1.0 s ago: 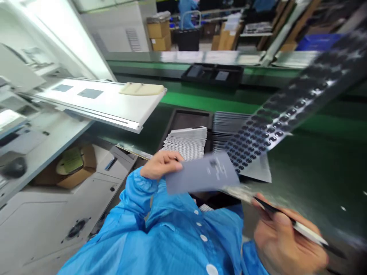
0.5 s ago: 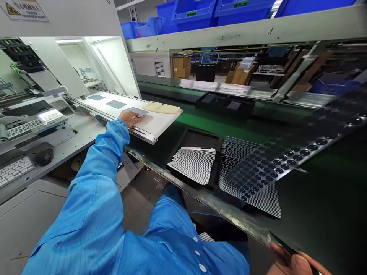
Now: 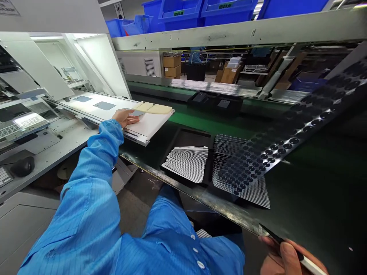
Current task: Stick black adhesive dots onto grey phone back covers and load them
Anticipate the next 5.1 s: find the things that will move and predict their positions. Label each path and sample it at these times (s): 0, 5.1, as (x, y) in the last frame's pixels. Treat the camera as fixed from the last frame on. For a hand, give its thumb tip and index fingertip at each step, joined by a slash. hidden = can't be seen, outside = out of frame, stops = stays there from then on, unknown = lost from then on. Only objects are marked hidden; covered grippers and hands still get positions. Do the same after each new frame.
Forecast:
black and white tweezers: (295, 254) (267, 250)
right hand: (281, 237)/(289, 246) (273, 263)/(255, 233)

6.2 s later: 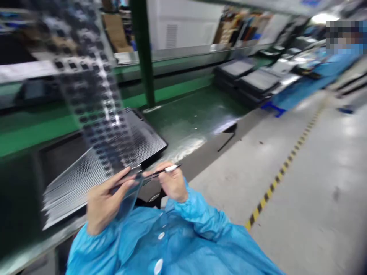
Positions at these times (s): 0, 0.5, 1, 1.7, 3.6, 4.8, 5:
clear sheet of black adhesive dots: (92, 92) (106, 99) (114, 100) (113, 99) (116, 118) stops
black adhesive dot: hidden hidden (137, 177) (139, 176) (148, 184) stops
left hand: (134, 179)/(131, 168) (130, 179)/(129, 173) (133, 181)/(133, 175) (134, 180)/(134, 173) (102, 199)/(103, 200) (111, 196)/(114, 195) (111, 196)/(114, 195)
right hand: (160, 174)/(157, 171) (154, 171)/(155, 167) (153, 170)/(154, 166) (154, 170)/(155, 166) (160, 174)/(160, 174) stops

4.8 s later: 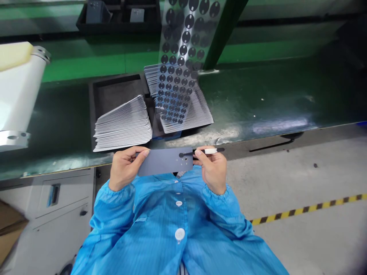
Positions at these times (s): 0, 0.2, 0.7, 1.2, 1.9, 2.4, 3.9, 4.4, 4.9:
black and white tweezers: (204, 152) (204, 152) (205, 152) (205, 152) (206, 154) (207, 162) (235, 156) (226, 159) (231, 162)
right hand: (196, 150)/(196, 150) (196, 150)/(196, 150) (196, 151)/(196, 150) (196, 151)/(196, 150) (196, 152)/(197, 151) (196, 160)/(197, 155) (221, 152)/(222, 149) (221, 158)/(215, 152) (225, 161)/(220, 157)

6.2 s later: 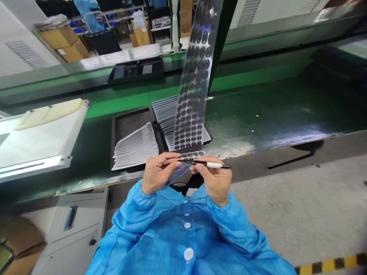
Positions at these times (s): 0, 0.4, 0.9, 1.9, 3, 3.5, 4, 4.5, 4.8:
grey phone back cover: hidden (134, 133) (116, 129) (169, 176) stops
black and white tweezers: (208, 164) (219, 167) (222, 167) (205, 164) (205, 165) (205, 164) (205, 166) stops
clear sheet of black adhesive dots: (196, 76) (176, 100) stops
black adhesive dot: hidden (193, 163) (196, 167) (183, 170) stops
left hand: (183, 161)/(180, 156) (137, 139)/(134, 129) (96, 133)/(102, 134) (152, 167)/(155, 167) stops
right hand: (196, 163)/(198, 159) (211, 166)/(213, 163) (216, 167)/(216, 164) (196, 164)/(198, 162) stops

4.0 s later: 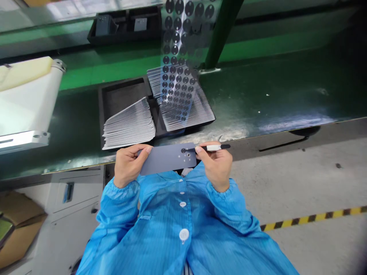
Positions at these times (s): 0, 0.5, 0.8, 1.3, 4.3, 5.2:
black and white tweezers: (208, 148) (208, 149) (209, 149) (213, 149) (234, 149) (221, 146)
clear sheet of black adhesive dots: (183, 60) (183, 60) (183, 60) (183, 60) (183, 60) (208, 8)
left hand: (150, 148)/(152, 148) (150, 148)/(153, 148) (151, 148)/(154, 148) (153, 149)/(155, 150) outside (187, 137)/(188, 127)
right hand: (197, 147)/(199, 146) (197, 147)/(200, 147) (197, 147)/(199, 147) (203, 147)/(204, 144) (225, 146)/(227, 146) (209, 146)/(212, 141)

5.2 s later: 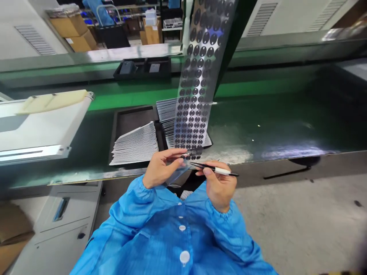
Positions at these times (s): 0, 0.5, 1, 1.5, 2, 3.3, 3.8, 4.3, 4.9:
grey phone back cover: hidden hidden hidden (123, 124) (167, 174) stops
black and white tweezers: (214, 169) (211, 167) (222, 170) (220, 171) (206, 169) stops
clear sheet of black adhesive dots: (201, 76) (202, 86) (184, 95) stops
black adhesive dot: hidden hidden (196, 165) (196, 170) (184, 173) (183, 170) stops
left hand: (186, 158)/(187, 150) (187, 162)/(187, 155) (149, 145)/(148, 132) (110, 127)/(113, 129) (152, 165)/(154, 165) (155, 165)/(157, 165) stops
right hand: (204, 168)/(207, 164) (200, 166)/(202, 162) (215, 168)/(217, 166) (218, 170)/(217, 167) (200, 167)/(202, 165) (196, 166)/(198, 165) stops

